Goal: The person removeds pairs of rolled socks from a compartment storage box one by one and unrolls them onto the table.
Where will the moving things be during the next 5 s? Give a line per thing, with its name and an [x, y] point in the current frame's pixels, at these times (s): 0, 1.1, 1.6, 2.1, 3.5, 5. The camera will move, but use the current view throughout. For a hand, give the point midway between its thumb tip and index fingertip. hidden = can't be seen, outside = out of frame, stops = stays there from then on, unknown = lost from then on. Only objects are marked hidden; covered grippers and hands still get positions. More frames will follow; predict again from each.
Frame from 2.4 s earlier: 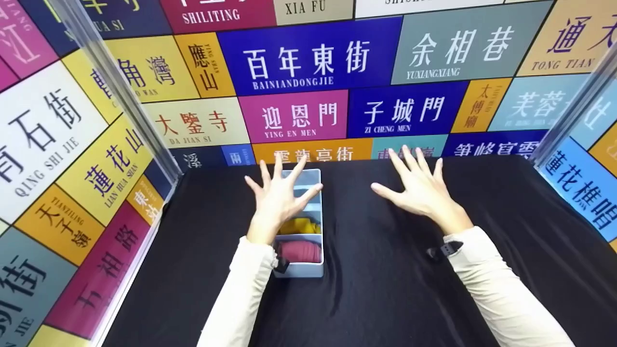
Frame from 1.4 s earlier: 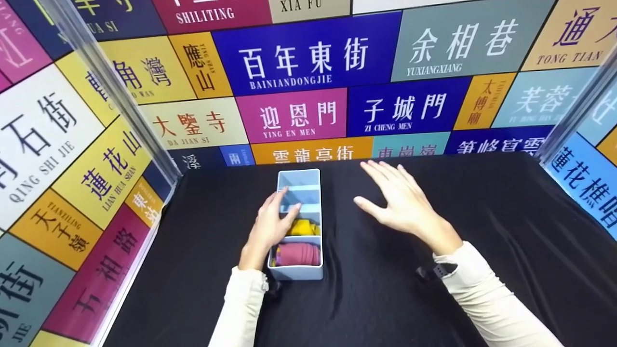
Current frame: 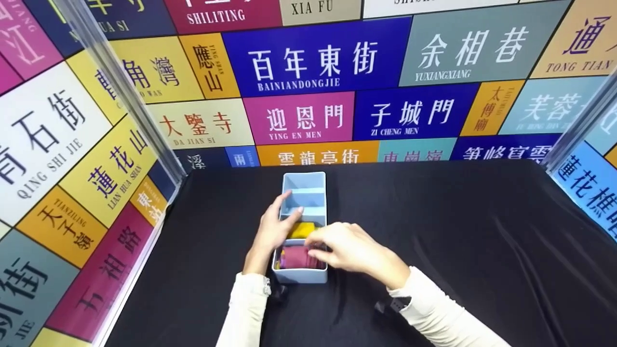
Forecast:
pink sock with purple cuff: [298, 256] [299, 257] [298, 257] [300, 254] [337, 234] [376, 264]
right hand: [315, 246] [315, 255] [315, 255] [314, 250] [348, 230] [387, 258]

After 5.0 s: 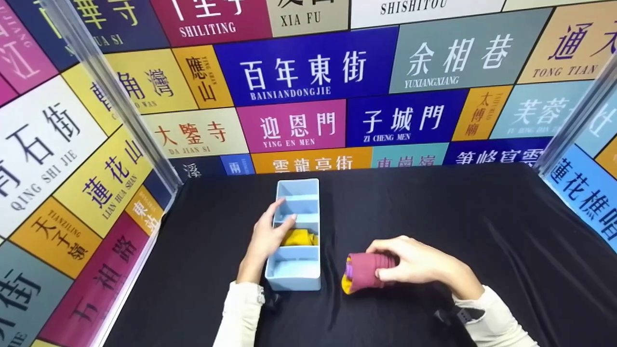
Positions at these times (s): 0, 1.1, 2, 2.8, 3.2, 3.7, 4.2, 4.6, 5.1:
pink sock with purple cuff: [368, 270] [372, 263] [372, 254] [371, 251] [370, 250] [368, 247] stops
left hand: [295, 203] [332, 218] [385, 284] [383, 282] [382, 279] [380, 282] [379, 284] [380, 279] [379, 277]
right hand: [379, 264] [379, 260] [379, 251] [382, 239] [381, 241] [379, 236] [381, 233] [378, 232] [378, 226]

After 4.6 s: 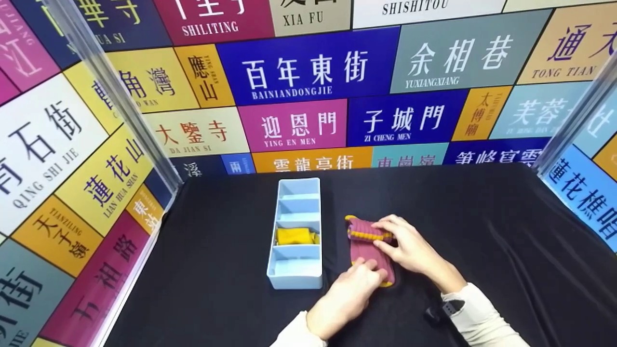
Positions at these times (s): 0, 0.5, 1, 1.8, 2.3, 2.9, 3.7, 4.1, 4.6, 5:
right hand: [379, 231] [379, 225] [376, 216] [375, 210] [377, 204] [374, 205] [378, 197] [382, 196] [382, 192] [385, 190]

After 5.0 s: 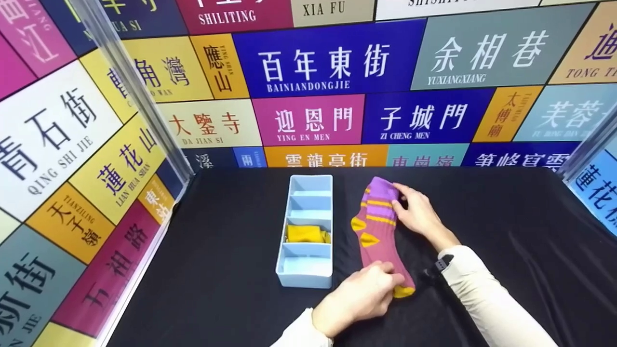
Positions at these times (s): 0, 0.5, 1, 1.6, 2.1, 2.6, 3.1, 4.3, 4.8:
pink sock with purple cuff: [380, 237] [385, 233] [394, 234] [398, 238] [406, 237] [408, 235] [407, 237] [398, 241] [398, 241]
left hand: [400, 285] [396, 255] [385, 237] [383, 248] [383, 252] [380, 254] [382, 254] [354, 215] [313, 208]
right hand: [400, 190] [398, 205] [415, 198] [414, 213] [424, 220] [427, 199] [419, 200] [391, 196] [367, 202]

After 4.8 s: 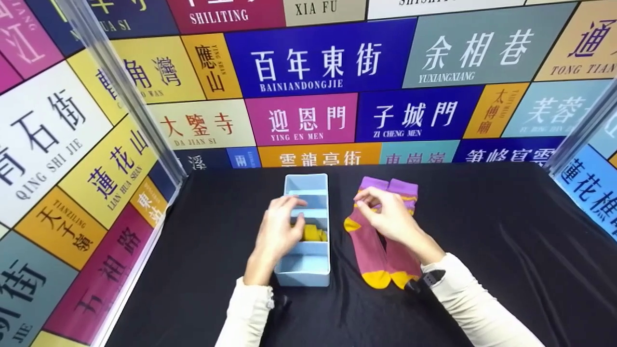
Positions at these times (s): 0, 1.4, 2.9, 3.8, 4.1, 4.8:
pair of yellow socks: [312, 232] [300, 232] [302, 232] [306, 228] [310, 221] [336, 209]
left hand: [309, 206] [297, 204] stops
right hand: [362, 199] [311, 228] [314, 230] [318, 224] [323, 218] [349, 205]

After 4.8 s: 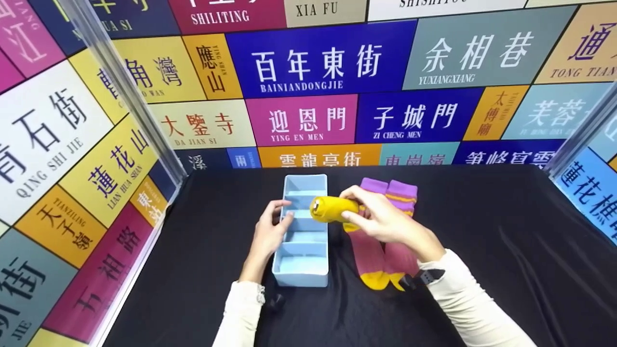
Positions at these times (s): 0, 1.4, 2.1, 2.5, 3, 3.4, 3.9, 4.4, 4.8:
pair of yellow socks: [334, 209] [419, 233] [437, 242] [439, 248] stops
left hand: [297, 204] [298, 204] [310, 202] [367, 212] [426, 258] [433, 266] [435, 273] [437, 275] [437, 278]
right hand: [348, 206] [431, 225] [447, 232] [448, 238] [449, 243] [448, 241] [446, 240] [446, 235] [448, 228]

